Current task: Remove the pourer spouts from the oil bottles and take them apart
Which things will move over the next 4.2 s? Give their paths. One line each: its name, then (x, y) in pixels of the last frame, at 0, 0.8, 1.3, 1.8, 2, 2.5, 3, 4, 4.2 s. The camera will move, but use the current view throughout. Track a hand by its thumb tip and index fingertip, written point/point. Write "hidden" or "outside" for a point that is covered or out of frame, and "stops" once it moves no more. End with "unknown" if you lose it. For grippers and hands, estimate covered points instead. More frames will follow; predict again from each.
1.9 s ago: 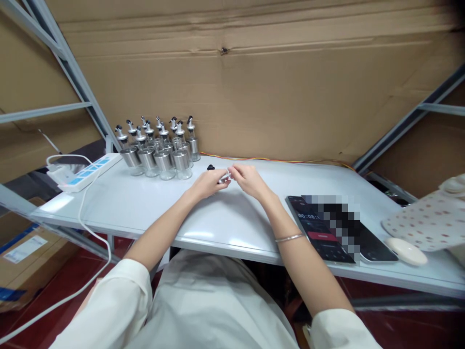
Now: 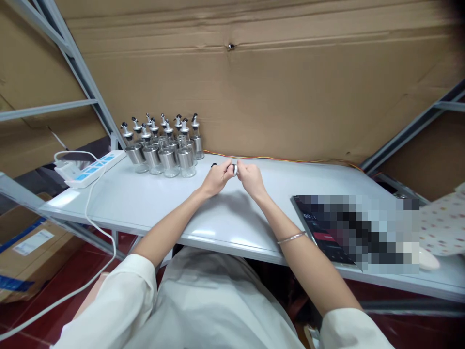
silver metal spout body: (236, 169) (224, 167) (229, 168) (225, 168) (226, 170) (230, 175) (225, 169) (228, 168) (239, 161)
black rubber stopper: (233, 169) (221, 168) (224, 169) (221, 168) (222, 170) (225, 174) (220, 168) (223, 166) (213, 152)
left hand: (233, 166)/(228, 174) (228, 154)/(218, 173) (227, 156)/(222, 173) (220, 155)/(217, 174) (220, 157)/(215, 175) (223, 171)/(220, 178) (216, 159)/(217, 173) (222, 161)/(219, 170) (215, 157)/(212, 152)
right hand: (237, 160)/(243, 177) (226, 168)/(226, 174) (233, 164)/(229, 167) (226, 170)/(226, 171) (226, 172)/(224, 174) (228, 173)/(234, 181) (223, 170)/(229, 180) (226, 165)/(231, 177) (239, 156)/(250, 172)

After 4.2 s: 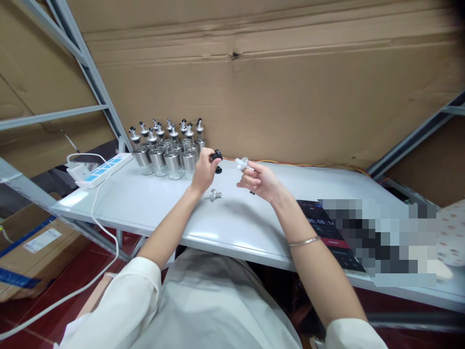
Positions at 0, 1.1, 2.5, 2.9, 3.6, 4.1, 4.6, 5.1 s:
silver metal spout body: (242, 164) (230, 180) (219, 198) stops
black rubber stopper: (217, 155) (214, 173) hidden (212, 172) stops
glass oil bottle with steel sleeve: (158, 162) (158, 162) (158, 162) (159, 167) (160, 176) (206, 210) (241, 224) (243, 227)
silver pourer spout with black stopper: (152, 139) (152, 139) (152, 139) (152, 143) (152, 150) (201, 179) (246, 198) (247, 199)
left hand: (218, 160)/(216, 155) (209, 174)/(215, 171) (217, 175)/(215, 175) (155, 140)/(141, 131) (160, 157)/(151, 146) (204, 184)/(201, 174) (254, 206)/(260, 195) (252, 207)/(253, 191)
right hand: (242, 159)/(252, 175) (234, 181)/(231, 181) (228, 194)/(222, 194) (229, 186)/(225, 187) (233, 178)/(230, 179) (237, 186)/(234, 174) (251, 195)/(236, 179) (253, 195)/(240, 192)

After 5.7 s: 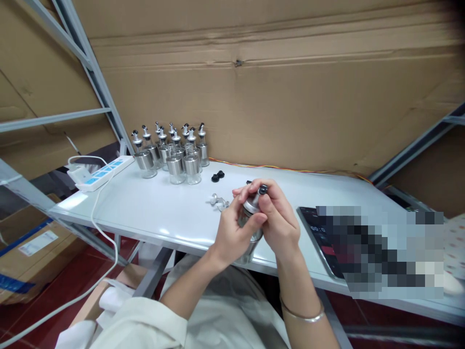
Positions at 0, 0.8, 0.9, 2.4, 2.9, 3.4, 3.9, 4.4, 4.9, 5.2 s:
glass oil bottle with steel sleeve: (247, 236) (225, 230) (217, 226) (159, 166) stops
silver pourer spout with black stopper: (254, 202) (281, 216) (278, 218) (253, 221) (244, 223) (235, 216) (235, 220) (240, 229) (236, 224) (235, 226)
black plastic spout lever: (263, 190) (297, 209) (293, 211) (262, 211) (250, 212) (240, 210) (238, 212) (243, 219) (248, 194) (251, 179)
left hand: (264, 212)/(259, 193) (240, 211)/(227, 201) (229, 206)/(217, 197) (160, 146)/(155, 142) (221, 199)/(219, 181) (238, 223)/(236, 214) (237, 230)/(235, 223) (241, 235)/(244, 232) (245, 230)/(244, 227) (246, 233)/(240, 230)
right hand: (262, 193)/(251, 191) (296, 206)/(290, 211) (291, 209)/(287, 213) (260, 211)/(256, 210) (247, 213)/(245, 209) (239, 216)/(237, 206) (237, 218)/(232, 204) (243, 215)/(234, 214) (246, 215)/(237, 214) (256, 180)/(252, 181)

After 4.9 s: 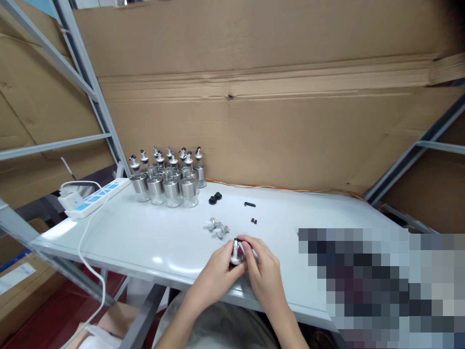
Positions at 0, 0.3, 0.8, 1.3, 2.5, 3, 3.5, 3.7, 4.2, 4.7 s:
silver pourer spout with black stopper: (236, 255) (236, 257) (237, 258) (237, 258) (236, 209) (237, 211) (237, 211) (238, 210) (236, 206) (237, 203)
black plastic spout lever: (247, 219) (249, 204) (249, 208) (250, 206) hidden hidden hidden hidden hidden hidden
left hand: (247, 262)/(245, 257) (248, 265)/(241, 261) (247, 266)/(242, 263) (248, 266)/(242, 264) (241, 210)/(237, 213) (242, 211)/(236, 217) (242, 211)/(235, 218) (242, 209)/(234, 216) (240, 206)/(237, 211) (238, 203)/(237, 203)
right hand: (246, 244)/(237, 242) (255, 205)/(250, 205) (256, 209)/(252, 207) (255, 206)/(249, 204) (244, 207)/(242, 210) (243, 211)/(244, 216) (244, 212)/(249, 217) (244, 210)/(252, 216) (241, 202)/(251, 212) (239, 199)/(251, 208)

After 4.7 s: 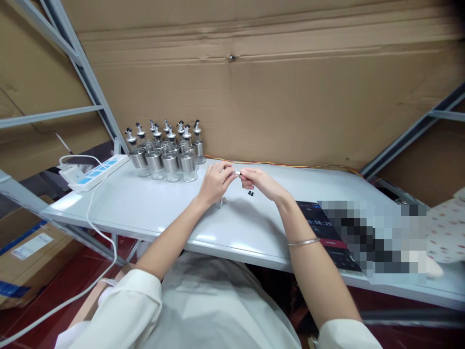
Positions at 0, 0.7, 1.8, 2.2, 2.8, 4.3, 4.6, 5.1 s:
silver pourer spout with black stopper: (235, 174) (231, 178) (238, 174) (237, 173) (216, 163) (223, 172) (228, 176) (238, 175)
left hand: (236, 175)/(234, 176) (234, 172)/(230, 183) (242, 174)/(236, 177) (240, 176)/(238, 178) (218, 161)/(217, 164) (226, 171)/(226, 173) (233, 177)/(232, 177) (237, 182)/(236, 175)
right hand: (237, 170)/(248, 178) (236, 171)/(240, 182) (240, 163)/(246, 176) (241, 161)/(247, 175) (259, 157)/(268, 164) (260, 198)/(254, 195) (256, 196)/(253, 190) (240, 174)/(243, 177)

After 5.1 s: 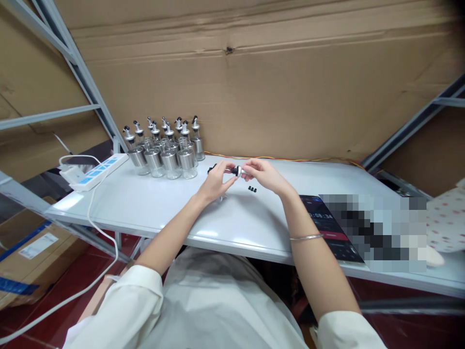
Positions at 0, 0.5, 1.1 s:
silver pourer spout with black stopper: (238, 171) (238, 174) (229, 164)
left hand: (236, 178)/(236, 171) (233, 178)/(234, 174) (233, 165)/(231, 161)
right hand: (239, 169)/(243, 172) (239, 167)/(238, 173) (393, 227)/(368, 227)

